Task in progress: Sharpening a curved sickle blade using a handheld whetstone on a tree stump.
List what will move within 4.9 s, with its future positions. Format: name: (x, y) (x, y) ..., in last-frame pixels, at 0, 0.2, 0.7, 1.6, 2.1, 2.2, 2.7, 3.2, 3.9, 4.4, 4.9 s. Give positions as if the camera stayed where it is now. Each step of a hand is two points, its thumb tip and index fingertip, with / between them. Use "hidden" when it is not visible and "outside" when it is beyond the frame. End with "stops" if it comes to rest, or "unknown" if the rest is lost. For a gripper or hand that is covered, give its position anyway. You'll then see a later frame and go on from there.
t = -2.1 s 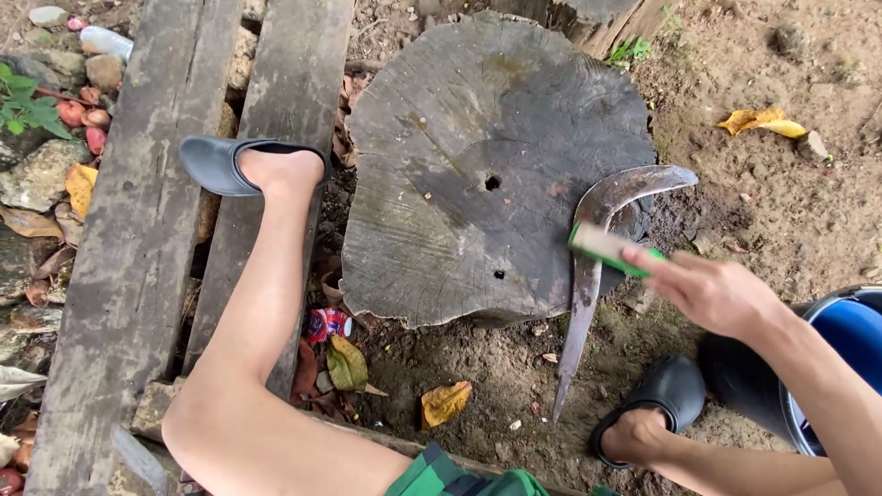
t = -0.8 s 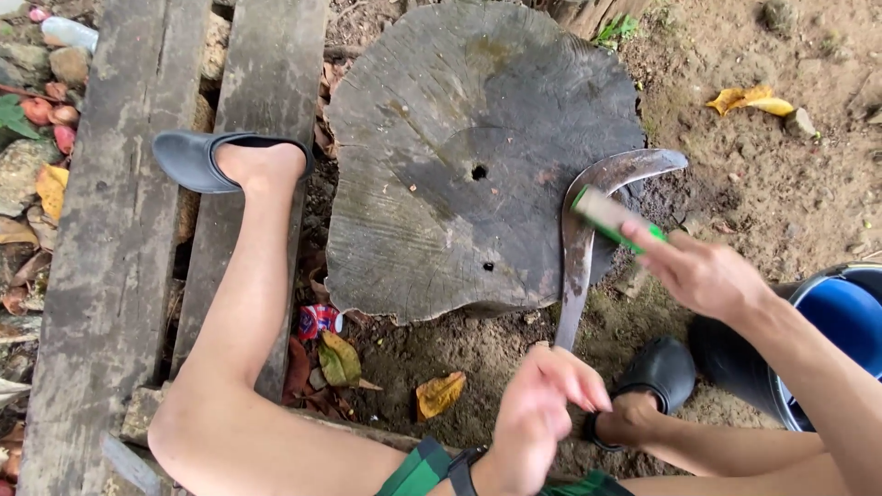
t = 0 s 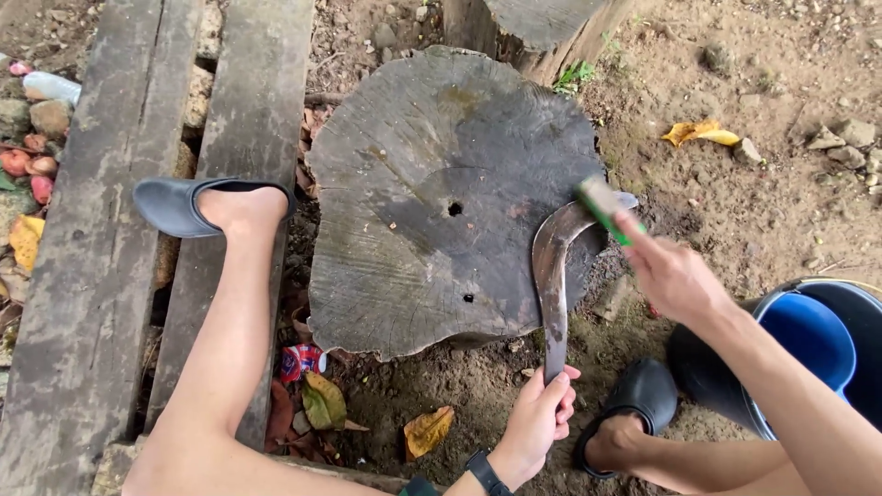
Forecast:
green-handled whetstone: (606, 209) (623, 209) (630, 201) (615, 218) (574, 292) (582, 254) (590, 237) (580, 228) (620, 205) (632, 201) (638, 207)
right hand: (628, 258)/(616, 218) (635, 262)/(624, 222) (641, 252)/(632, 213) (644, 258)/(632, 217) (621, 306)/(598, 274) (620, 303)/(597, 269) (623, 291)/(600, 257) (608, 281)/(586, 241) (640, 253)/(631, 211) (642, 252)/(639, 210) (643, 257)/(640, 215)

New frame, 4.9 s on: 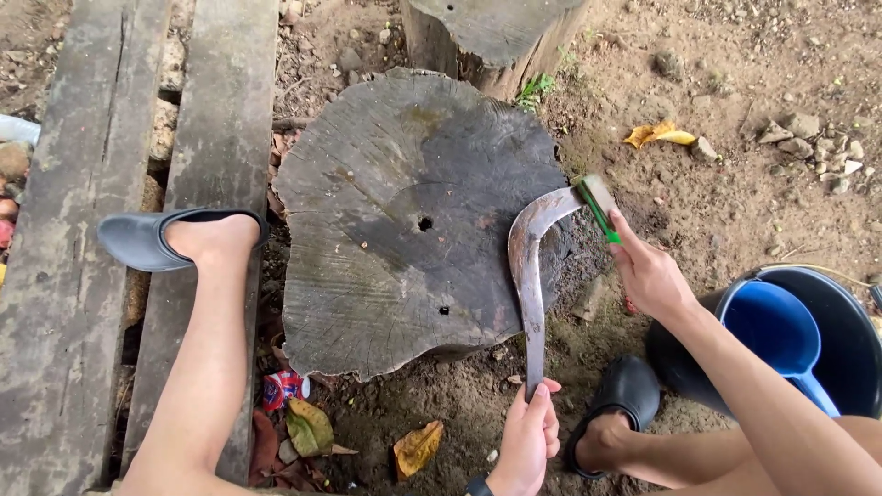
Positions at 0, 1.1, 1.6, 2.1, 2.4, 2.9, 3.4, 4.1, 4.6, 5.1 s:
green-handled whetstone: (601, 208) (560, 226) (540, 247) (549, 263) (542, 289) (536, 262) (566, 219) (599, 204) (583, 207) (559, 219)
right hand: (611, 255)/(604, 216) (593, 257)/(576, 221) (580, 279)/(556, 246) (591, 299)/(567, 266) (588, 293)/(562, 264) (581, 276)/(555, 243) (599, 252)/(587, 213) (608, 251)/(603, 209) (603, 254)/(586, 216) (594, 254)/(572, 217)

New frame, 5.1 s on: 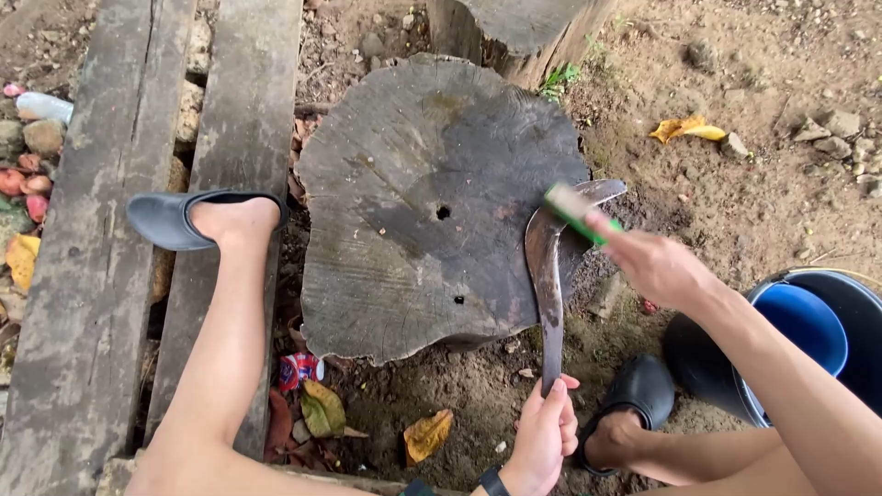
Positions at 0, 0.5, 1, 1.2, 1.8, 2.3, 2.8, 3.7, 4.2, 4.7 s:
green-handled whetstone: (579, 214) (566, 228) (561, 277) (565, 261) (560, 282) (582, 218) (584, 216) (597, 203) (606, 202) (619, 196)
left hand: (559, 382)/(575, 389) (558, 383)/(575, 388) (557, 381)/(573, 386) (558, 381)/(574, 387) (557, 378)/(574, 385) (559, 381)/(574, 386) (556, 382)/(573, 387) (556, 368)/(570, 375) stops
right hand: (613, 250)/(592, 212) (609, 258)/(585, 222) (607, 296)/(582, 263) (609, 297)/(583, 267) (603, 288)/(579, 259) (614, 250)/(604, 209) (621, 249)/(612, 206) (621, 252)/(608, 210) (619, 250)/(608, 211) (626, 244)/(620, 200)

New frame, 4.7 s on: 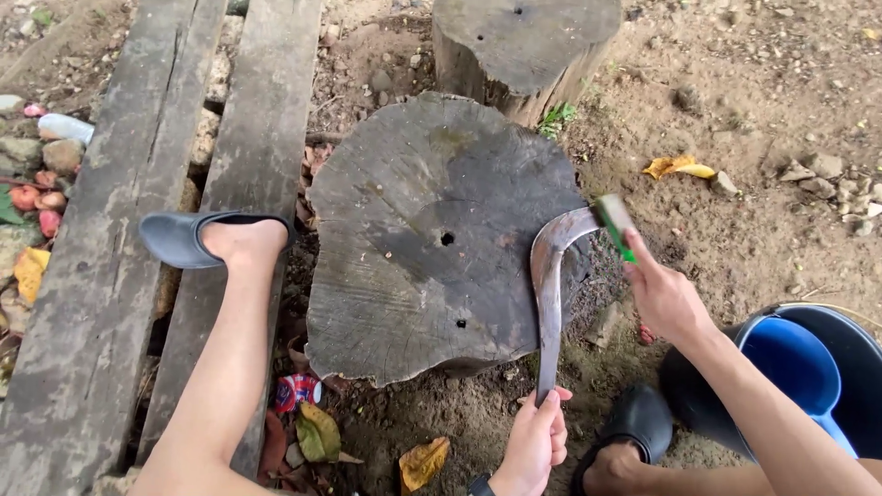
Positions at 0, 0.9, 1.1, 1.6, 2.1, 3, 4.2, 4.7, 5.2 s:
green-handled whetstone: (617, 227) (564, 272) (572, 261) (569, 256) (577, 254) (596, 234) (591, 234) (618, 227) (616, 225)
left hand: (553, 391)/(569, 396) (553, 391)/(571, 395) (554, 392)/(571, 397) (554, 391)/(569, 394) (513, 429)/(508, 414) (332, 363)/(327, 345) (545, 390)/(563, 381) (544, 389)/(563, 381) (521, 376)/(566, 383)
right hand: (624, 273)/(619, 232) (601, 302)/(582, 268) (601, 311)/(580, 276) (597, 308)/(575, 270) (604, 300)/(583, 264) (619, 274)/(609, 232) (604, 287)/(590, 246) (632, 274)/(623, 233) (628, 275)/(619, 234)

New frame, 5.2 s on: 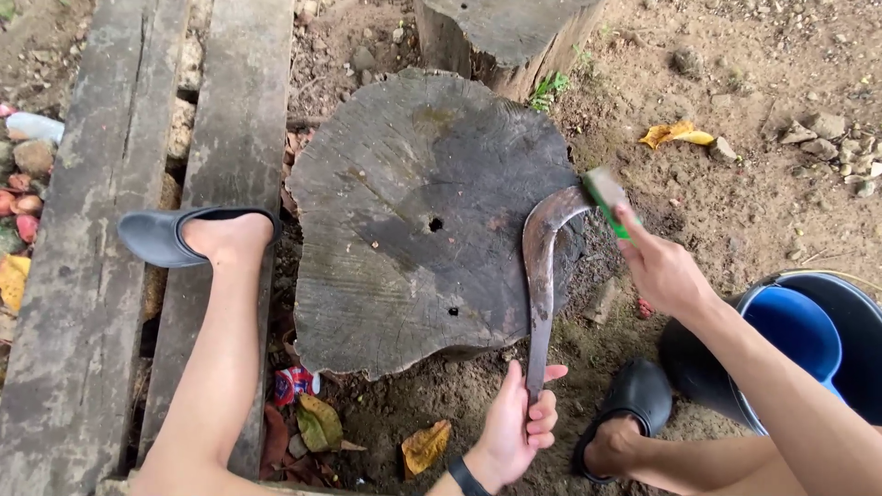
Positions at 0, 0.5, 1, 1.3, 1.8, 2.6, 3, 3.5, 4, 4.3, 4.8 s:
green-handled whetstone: (609, 203) (557, 276) (551, 277) (563, 237) (577, 240) (603, 210) (606, 204) (620, 202) (595, 200) (580, 212) (563, 224)
right hand: (623, 254)/(613, 212) (598, 296)/(577, 261) (588, 292)/(565, 257) (597, 280)/(572, 246) (615, 285)/(586, 253) (623, 256)/(611, 214) (626, 250)/(618, 210) (628, 251)/(622, 210) (613, 250)/(597, 212) (608, 249)/(590, 215) (605, 250)/(586, 215)

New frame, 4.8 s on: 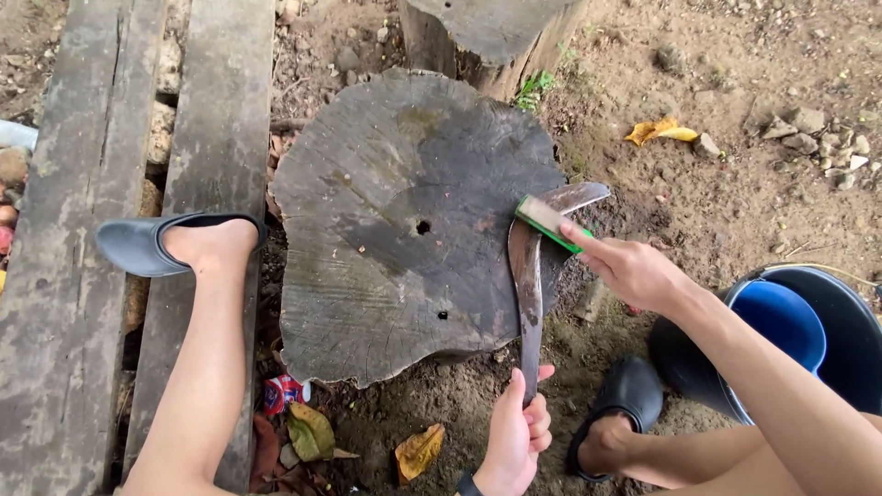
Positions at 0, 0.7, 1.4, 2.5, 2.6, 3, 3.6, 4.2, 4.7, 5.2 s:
green-handled whetstone: (551, 223) (579, 201) (571, 210) (562, 223) (576, 206) (574, 209) (591, 204) (571, 211) (568, 203) (584, 206)
left hand: (517, 371)/(554, 367) (516, 370)/(553, 367) (537, 373)/(540, 382) (541, 370)/(554, 380) (536, 367)/(554, 378) (535, 368)/(558, 372) (533, 366)/(557, 365) (535, 369)/(562, 369) (549, 383)/(520, 389) (546, 381)/(520, 395)
right hand: (593, 248)/(574, 214) (604, 245)/(588, 208) (596, 253)/(582, 214) (601, 253)/(587, 215) (601, 250)/(587, 212) (605, 246)/(594, 207) (609, 246)/(603, 204) (595, 253)/(578, 214) (591, 247)/(579, 209) (601, 251)/(590, 213)

